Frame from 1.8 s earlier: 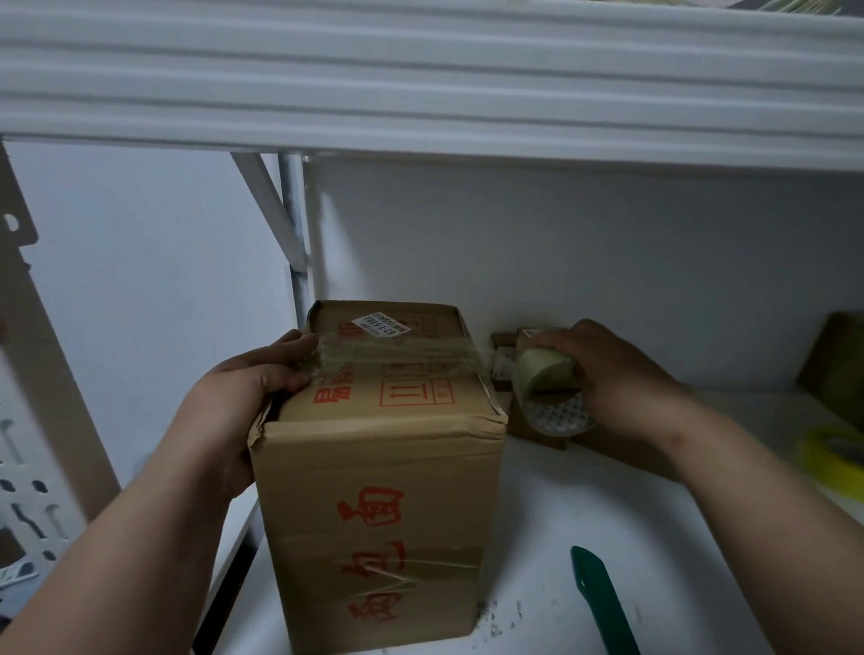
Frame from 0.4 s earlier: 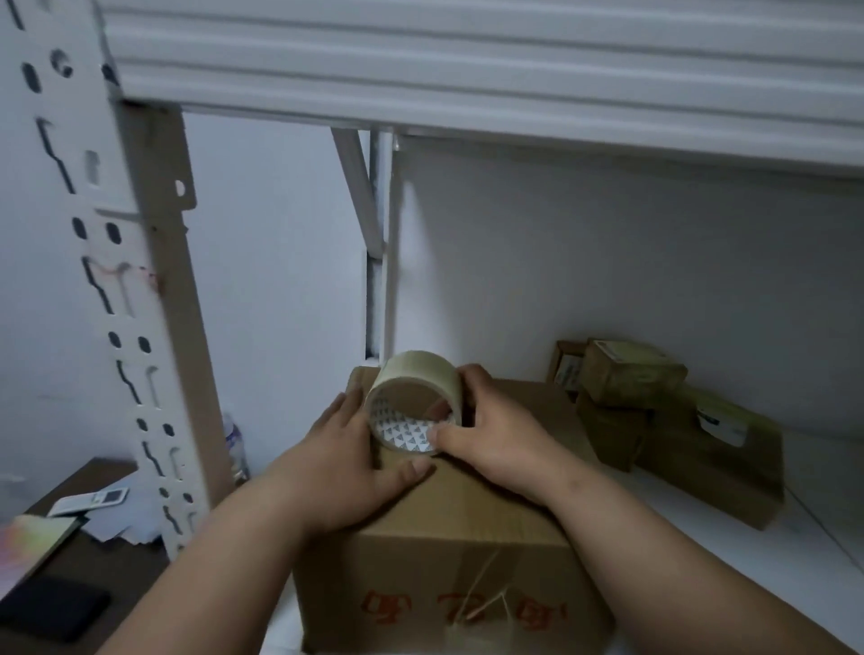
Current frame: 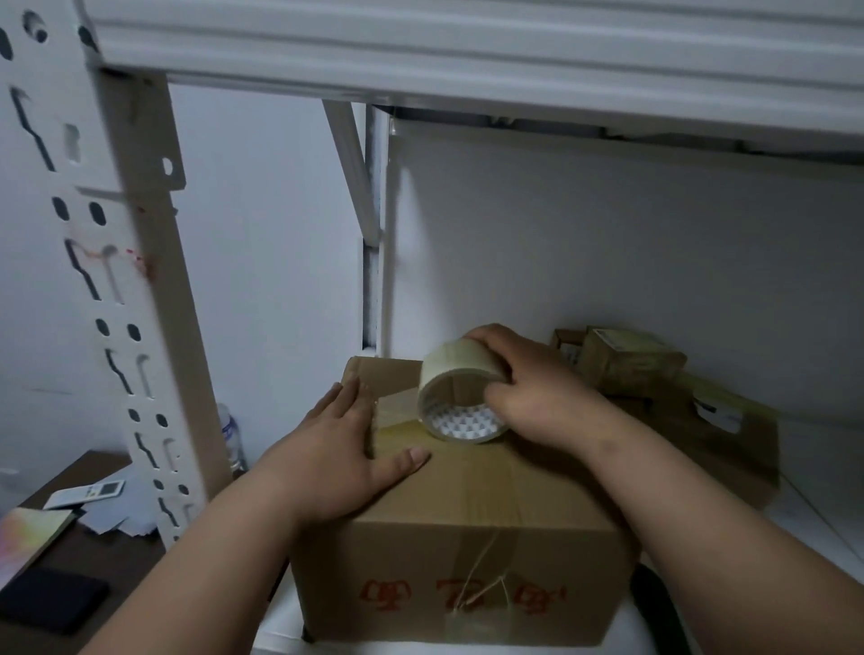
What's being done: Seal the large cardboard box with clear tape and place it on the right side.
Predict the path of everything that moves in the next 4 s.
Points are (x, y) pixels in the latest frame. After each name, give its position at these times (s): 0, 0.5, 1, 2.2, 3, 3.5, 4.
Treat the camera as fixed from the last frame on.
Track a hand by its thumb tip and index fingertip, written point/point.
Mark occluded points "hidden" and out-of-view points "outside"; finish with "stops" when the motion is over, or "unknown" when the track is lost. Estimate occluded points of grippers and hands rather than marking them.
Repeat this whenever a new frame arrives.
large cardboard box with red print: (459, 506) (470, 503) (472, 506) (504, 514) (509, 423) (464, 451) (436, 424)
clear tape roll: (463, 392) (540, 399) (594, 414) (637, 485) (655, 315) (451, 260) (514, 276)
left hand: (425, 442)/(376, 372) (429, 443)/(380, 374) (434, 445)/(385, 371) (537, 477)/(500, 403) (441, 382)/(407, 365) (475, 324)/(425, 229) (371, 336)/(400, 278)
right hand: (483, 383)/(456, 338) (571, 382)/(521, 343) (614, 391)/(560, 366) (652, 465)/(600, 422) (640, 343)/(655, 306) (471, 282)/(488, 250) (539, 265)/(515, 222)

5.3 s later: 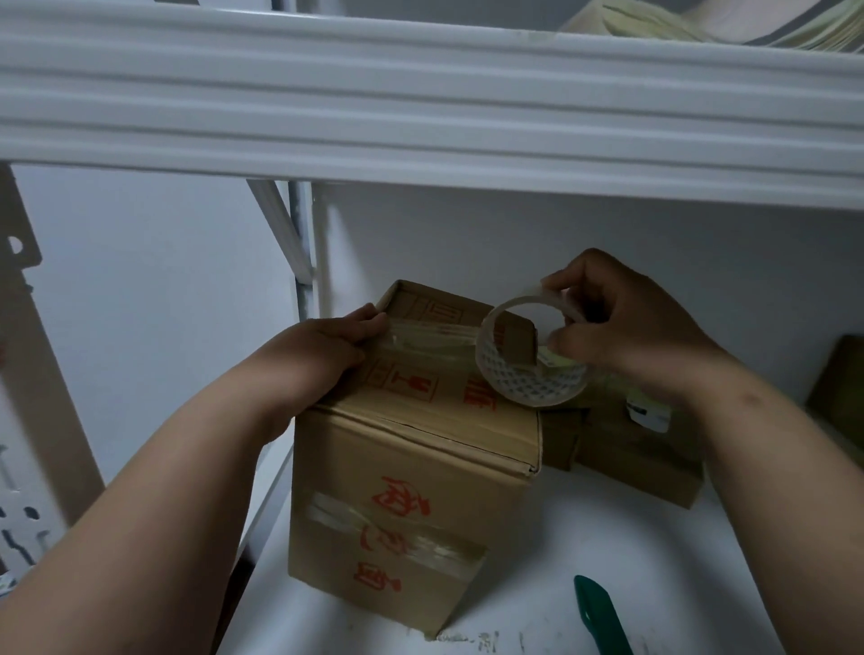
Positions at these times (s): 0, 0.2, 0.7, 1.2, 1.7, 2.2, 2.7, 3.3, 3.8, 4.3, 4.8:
large cardboard box with red print: (412, 456) (417, 456) (442, 451) (451, 426) (419, 449) (407, 451) stops
clear tape roll: (533, 351) (535, 349) (566, 361) (556, 411) (406, 595) (384, 620) (389, 616) (393, 614) (395, 619) (393, 620) outside
green utility knife: (602, 617) (602, 617) (602, 617) (602, 617) (602, 617) (602, 617) outside (585, 577) (488, 554) (488, 556) (555, 589)
left hand: (353, 348)/(395, 308) (373, 324)/(391, 309) (421, 336)/(396, 305) (420, 299)/(440, 279) (345, 433)/(367, 416) (370, 536)/(373, 552) (393, 567)/(394, 548) (401, 571)/(402, 558) (403, 572)/(401, 560) (400, 555)/(398, 559) (382, 575)/(372, 596)
right hand: (541, 336)/(540, 287) (522, 351)/(548, 286) (578, 352)/(568, 333) (550, 432)/(550, 391) (387, 642)/(387, 614) outside (582, 615)/(611, 605) (538, 545)/(555, 558) (458, 531)/(453, 530) (456, 535)/(456, 529) (529, 581)/(527, 585)

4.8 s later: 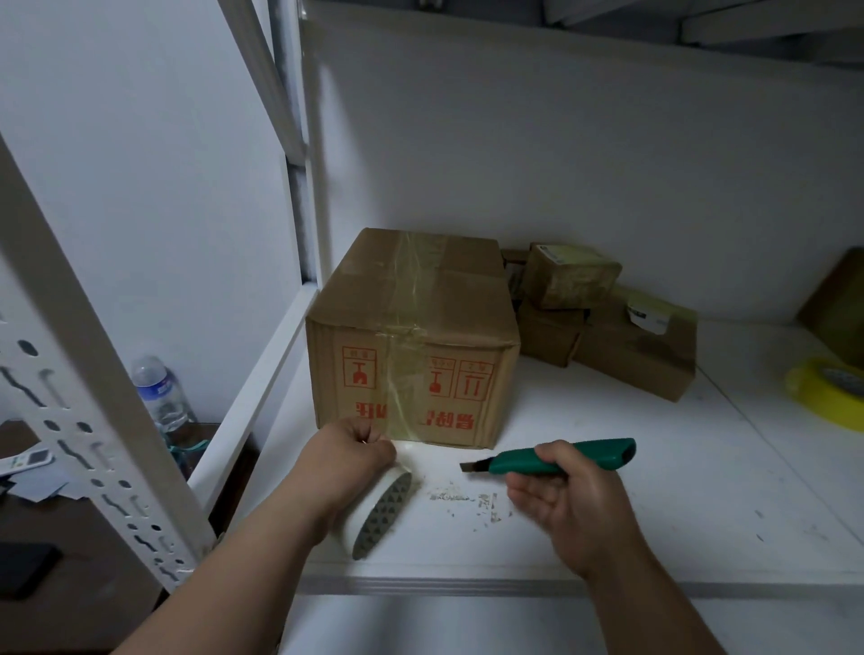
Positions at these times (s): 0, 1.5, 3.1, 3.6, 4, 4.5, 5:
large cardboard box with red print: (414, 335) (414, 335) (498, 236) (708, 348) (839, 417) outside outside
clear tape roll: (377, 511) hidden (250, 471) stops
green utility knife: (553, 458) (542, 479) stops
left hand: (391, 444)/(383, 460) (347, 455)/(319, 391) (642, 268)/(588, 193) unknown
right hand: (531, 450)/(529, 454) (405, 438)/(398, 423) (664, 356)/(663, 335) unknown

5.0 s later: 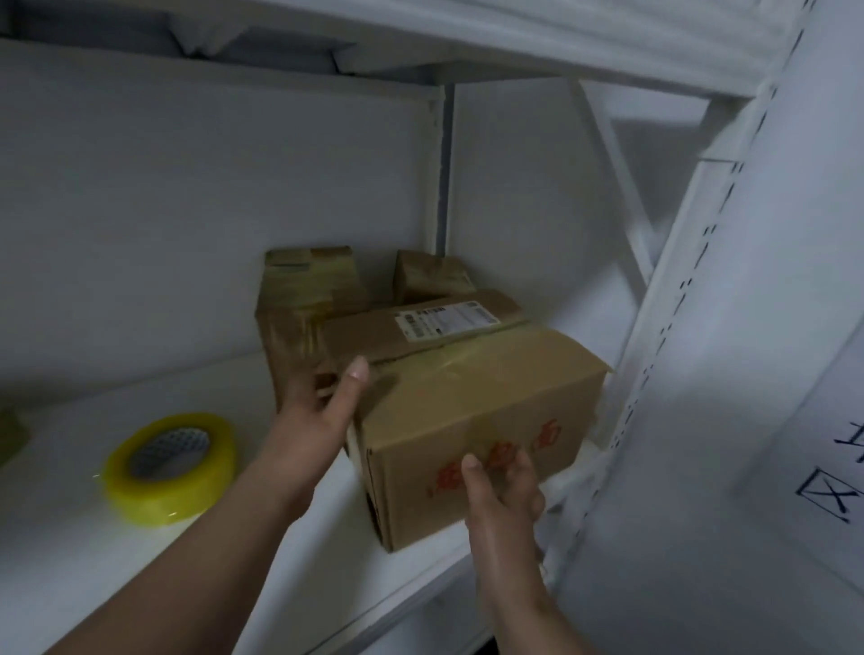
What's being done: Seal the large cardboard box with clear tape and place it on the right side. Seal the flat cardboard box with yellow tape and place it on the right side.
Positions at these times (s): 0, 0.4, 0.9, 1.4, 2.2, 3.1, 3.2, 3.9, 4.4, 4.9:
large cardboard box with red print: (466, 412) (471, 400) (470, 362) stops
flat cardboard box with torn patch: (11, 435) (11, 435) (11, 435) (11, 435) outside outside outside outside outside outside
left hand: (366, 361)/(334, 344) (422, 383)/(361, 336) (241, 416)/(217, 358) outside outside unknown
right hand: (469, 450)/(522, 439) (475, 428)/(534, 416) (344, 473)/(347, 455) outside outside outside outside unknown

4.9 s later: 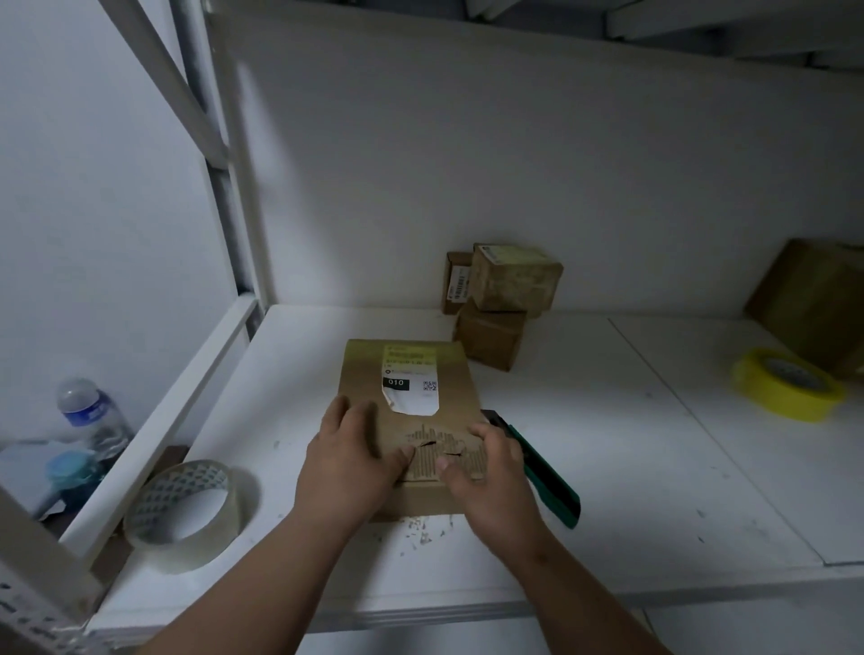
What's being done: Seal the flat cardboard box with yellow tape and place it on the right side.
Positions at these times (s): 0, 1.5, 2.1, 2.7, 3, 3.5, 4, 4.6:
yellow tape roll: (788, 384) (797, 380) (692, 390) (501, 392) (460, 412) (551, 465) (581, 450) (582, 433)
left hand: (412, 441)/(370, 398) (735, 408)/(706, 375) (668, 375)/(635, 338) (470, 325)/(473, 338) (397, 318)/(405, 334) (279, 356)/(280, 375) (310, 419)/(303, 449) (327, 442)/(320, 472)
right hand: (440, 455)/(466, 421) (778, 413)/(800, 372) (715, 386)/(690, 378) (502, 368)/(506, 374) (456, 411)/(449, 403) (575, 442)/(532, 418) (539, 399)/(551, 410) (529, 377)/(560, 387)

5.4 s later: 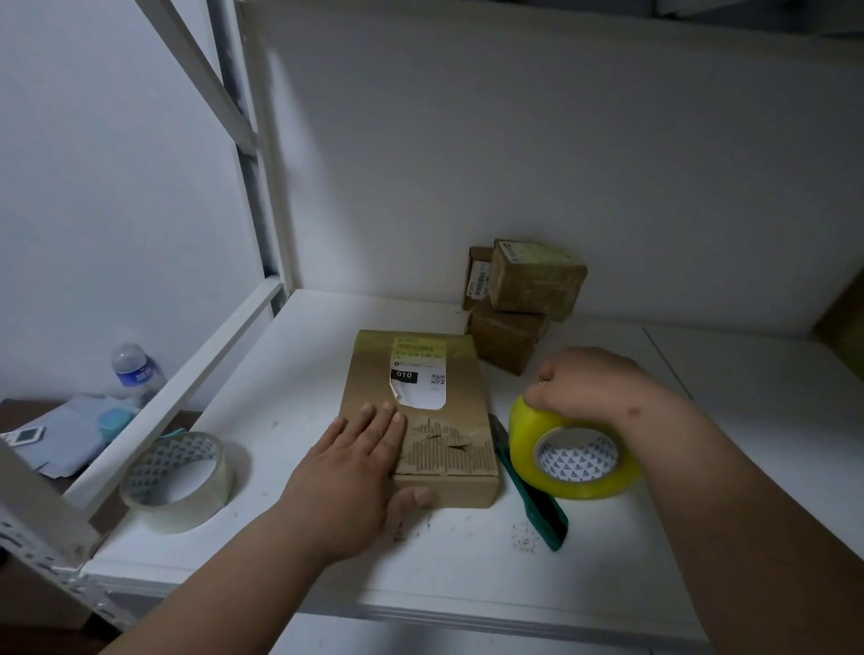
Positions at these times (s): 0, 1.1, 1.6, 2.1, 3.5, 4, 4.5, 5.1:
flat cardboard box with torn patch: (419, 416) (419, 416) (419, 416) (419, 416) (419, 416) (424, 405) (376, 390) (355, 380)
yellow tape roll: (574, 446) (575, 438) (574, 436) (583, 447) (583, 447) (570, 417) (403, 291) (435, 331)
left hand: (421, 483)/(401, 400) (485, 489)/(478, 398) (469, 501)/(443, 399) (448, 490)/(429, 400) (428, 497)/(422, 420) (411, 472)/(404, 412) (408, 435)/(355, 349) (349, 373)/(302, 314)
right hand: (526, 388)/(556, 400) (534, 405)/(546, 362) (602, 415)/(615, 345) (452, 497)/(465, 407) (478, 533)/(464, 457) (575, 420)/(612, 379) (398, 284)/(444, 221) (451, 323)/(473, 237)

